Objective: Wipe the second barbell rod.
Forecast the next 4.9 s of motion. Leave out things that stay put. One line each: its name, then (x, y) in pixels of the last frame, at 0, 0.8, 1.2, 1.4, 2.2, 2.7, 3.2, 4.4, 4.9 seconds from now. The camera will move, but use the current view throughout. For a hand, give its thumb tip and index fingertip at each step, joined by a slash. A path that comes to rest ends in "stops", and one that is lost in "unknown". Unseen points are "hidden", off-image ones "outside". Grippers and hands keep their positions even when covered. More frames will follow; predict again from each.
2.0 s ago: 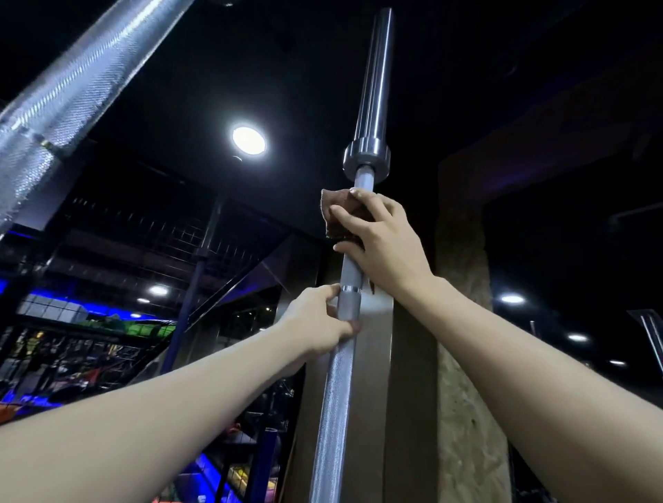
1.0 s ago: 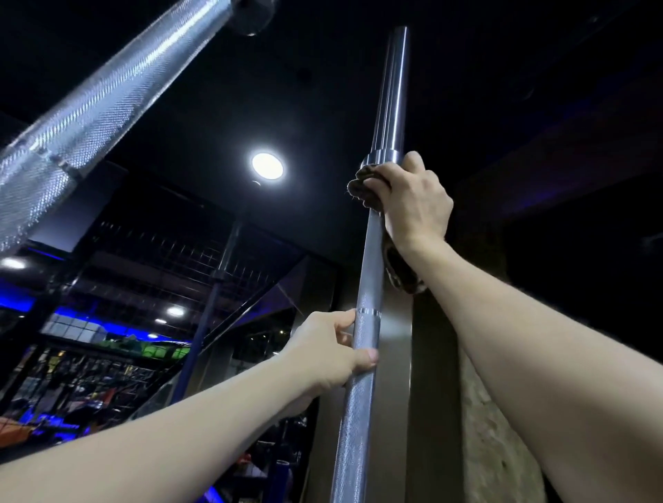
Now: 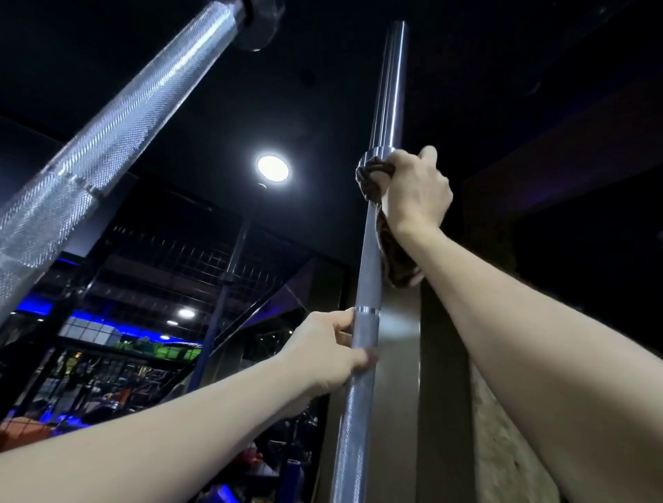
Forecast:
brown cleaning cloth: (381, 213) (380, 310) (373, 276) (380, 320) (357, 292) (359, 317) (378, 289) (361, 360) (355, 307)
silver barbell rod: (349, 479) outside outside outside outside outside outside outside outside
left hand: (379, 358)/(387, 331) (374, 357)/(384, 327) (369, 355)/(374, 326) (372, 359)/(380, 333) (367, 391)/(372, 378) (368, 390)/(369, 372) (363, 394)/(376, 378) (352, 470)/(364, 466) (359, 466)/(368, 460)
right hand: (376, 168)/(386, 166) (365, 257)/(378, 249) (359, 232)/(372, 219) (353, 273)/(364, 261) (341, 279)/(353, 274) (328, 290)/(344, 282) (358, 247)/(362, 226) (350, 361)/(350, 324) (346, 314)/(348, 303)

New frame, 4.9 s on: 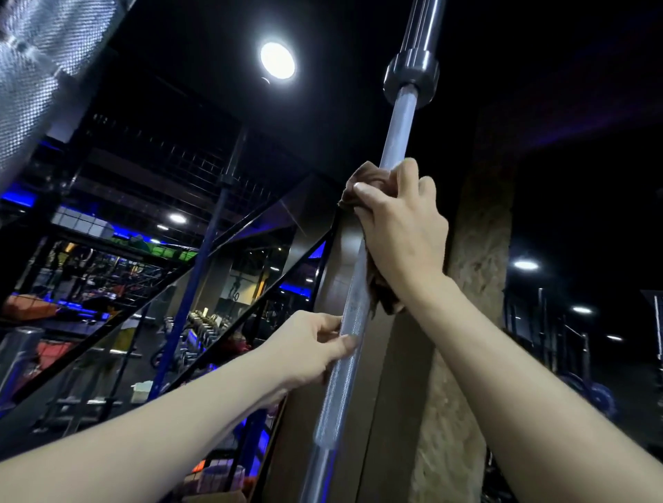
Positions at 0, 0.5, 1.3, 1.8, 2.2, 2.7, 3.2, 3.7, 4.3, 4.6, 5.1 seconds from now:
brown cleaning cloth: (371, 207) (378, 225) (361, 280) (365, 275) (372, 240) (386, 283) (381, 205) (377, 223) (370, 211) (348, 275) (352, 277)
silver barbell rod: (326, 441) (327, 444) (323, 468) (318, 483) (318, 479) outside (327, 479) (329, 468) (325, 468) (315, 494) (313, 493)
left hand: (360, 336)/(367, 333) (358, 339)/(365, 337) (363, 336)/(365, 341) (359, 336)/(363, 333) (361, 337)/(363, 331) (361, 389)/(361, 390) (357, 380)/(361, 373) (355, 381)/(365, 380) (352, 381)/(360, 380) (350, 384)/(356, 388) (348, 380)/(353, 381)
right hand: (361, 213)/(364, 203) (362, 196)/(367, 174) (343, 292)/(341, 271) (348, 283)/(352, 252) (359, 244)/(360, 213) (409, 224)/(421, 205) (370, 189)/(409, 142) (381, 193)/(404, 176) (374, 183)/(391, 184) (338, 274)/(353, 273) (348, 278)/(360, 268)

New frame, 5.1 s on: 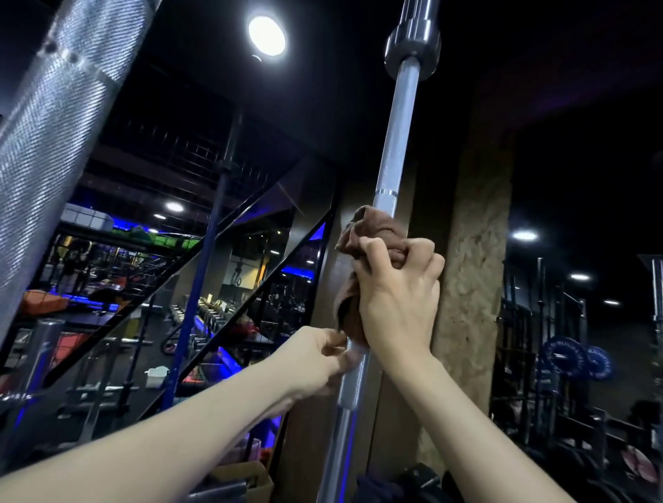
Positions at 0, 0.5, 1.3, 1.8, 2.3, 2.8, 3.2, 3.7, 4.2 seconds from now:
brown cleaning cloth: (365, 254) (360, 257) (388, 206) (365, 264) (357, 285) (357, 303) (360, 284) (366, 278) (362, 271)
silver barbell rod: (340, 446) (341, 450) (346, 440) (340, 459) (332, 483) outside outside outside outside
left hand: (365, 349)/(370, 349) (362, 355)/(367, 348) (363, 354)/(377, 350) (365, 353)/(366, 352) (355, 362)/(359, 360) (353, 362)/(369, 352) (359, 388)/(368, 383) (359, 385)/(364, 374) (359, 385)/(364, 376)
right hand: (360, 255)/(371, 245) (365, 255)/(366, 237) (395, 188)/(402, 179) (361, 259)/(365, 242) (352, 290)/(355, 268) (350, 313)/(351, 291) (363, 287)/(368, 262) (365, 274)/(372, 254) (363, 275)/(362, 254)

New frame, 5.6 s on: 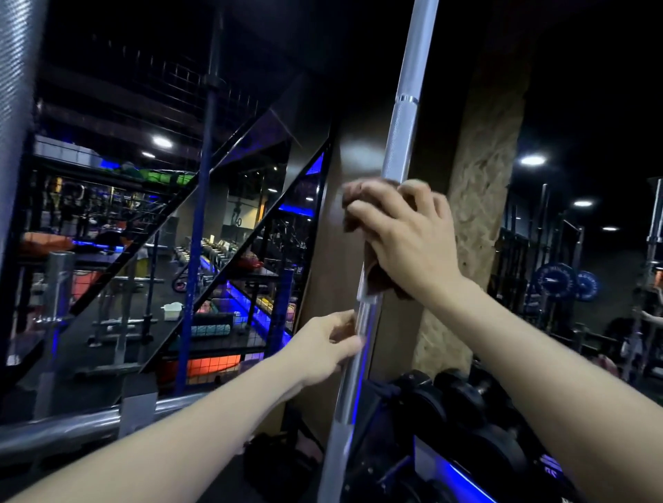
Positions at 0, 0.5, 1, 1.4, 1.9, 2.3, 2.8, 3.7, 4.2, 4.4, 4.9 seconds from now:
brown cleaning cloth: (371, 223) (372, 281) (361, 298) (365, 285) (370, 294) (384, 269) (384, 256) (390, 276) (377, 333) (380, 279) (378, 248)
silver barbell rod: (342, 430) (351, 434) (342, 442) (344, 447) (342, 443) (344, 442) (342, 441) (346, 456) (341, 451) (338, 446) (338, 461)
left hand: (365, 334)/(371, 313) (374, 351)/(381, 349) (367, 349)/(376, 348) (364, 351)/(377, 352) (363, 349)/(374, 350) (367, 351)/(374, 356) (364, 351)/(374, 354) (368, 353)/(377, 355) (351, 357)/(370, 361) (352, 352)/(365, 354) (359, 353)/(363, 347)
right hand: (363, 215)/(359, 205) (366, 275)/(355, 266) (358, 300)/(346, 282) (362, 297)/(356, 274) (366, 307)/(369, 269) (371, 268)/(406, 220) (374, 244)/(408, 203) (376, 293)/(406, 244) (372, 300)/(383, 263) (383, 245)/(401, 208) (380, 247)/(393, 196)

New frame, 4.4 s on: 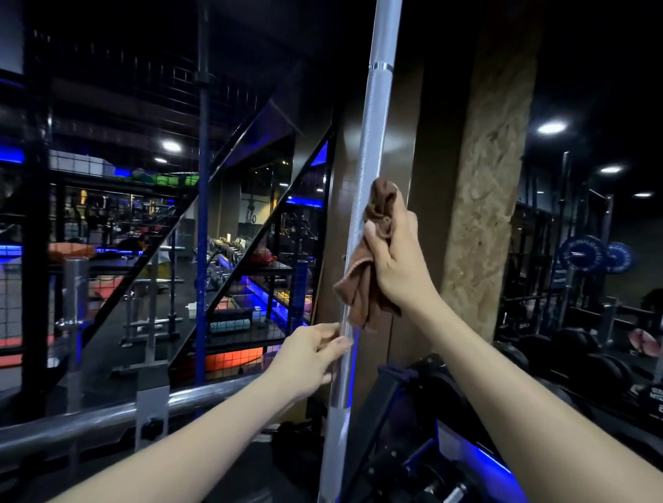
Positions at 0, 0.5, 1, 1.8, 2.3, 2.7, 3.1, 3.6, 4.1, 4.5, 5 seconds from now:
brown cleaning cloth: (369, 261) (362, 229) (408, 333) (364, 282) (341, 321) (339, 393) (337, 468) (331, 490) (351, 437) (350, 456) (336, 460)
silver barbell rod: (336, 430) (337, 444) (341, 445) (347, 457) (332, 454) (328, 462) (326, 448) (329, 445) (336, 446) (326, 441) (328, 439)
left hand: (347, 337)/(360, 339) (354, 337)/(359, 332) (391, 340)/(384, 349) (346, 400)/(357, 387) (329, 404)/(345, 405) (315, 424)/(337, 427) (319, 443)/(335, 415) (312, 465)/(318, 426) (325, 447)/(339, 442) (327, 461)/(319, 439) (323, 455)/(336, 452)
right hand: (369, 225)/(386, 186) (365, 228)/(373, 173) (409, 318)/(413, 274) (365, 248)/(412, 203) (349, 276)/(387, 245) (338, 342)/(365, 301) (330, 416)/(352, 364) (331, 430)/(346, 382) (368, 381)/(365, 359) (335, 447)/(337, 387) (331, 441)/(328, 416)

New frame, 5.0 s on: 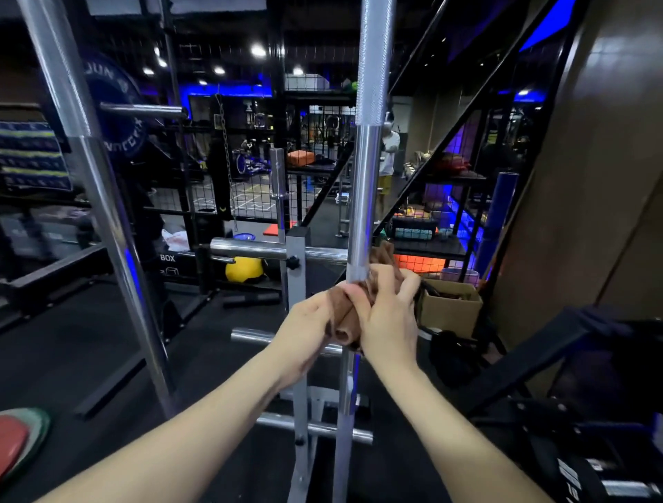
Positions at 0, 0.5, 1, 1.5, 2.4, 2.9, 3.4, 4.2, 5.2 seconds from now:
brown cleaning cloth: (356, 299) (354, 330) (357, 313) (352, 320) (358, 294) (360, 312) (355, 302) (359, 254) (362, 264)
left hand: (345, 290)/(364, 297) (335, 280)/(361, 287) (345, 282)/(358, 300) (343, 281)/(357, 296) (345, 296)/(354, 312) (343, 284)/(353, 305) (357, 182)/(364, 173) (360, 186)/(367, 177) (364, 185)/(369, 175)
right hand: (347, 278)/(366, 267) (345, 308)/(362, 303) (354, 289)/(366, 284) (352, 299)/(365, 292) (349, 275)/(374, 262) (357, 290)/(375, 276) (346, 282)/(373, 268) (335, 238)/(379, 216) (333, 253)/(380, 226)

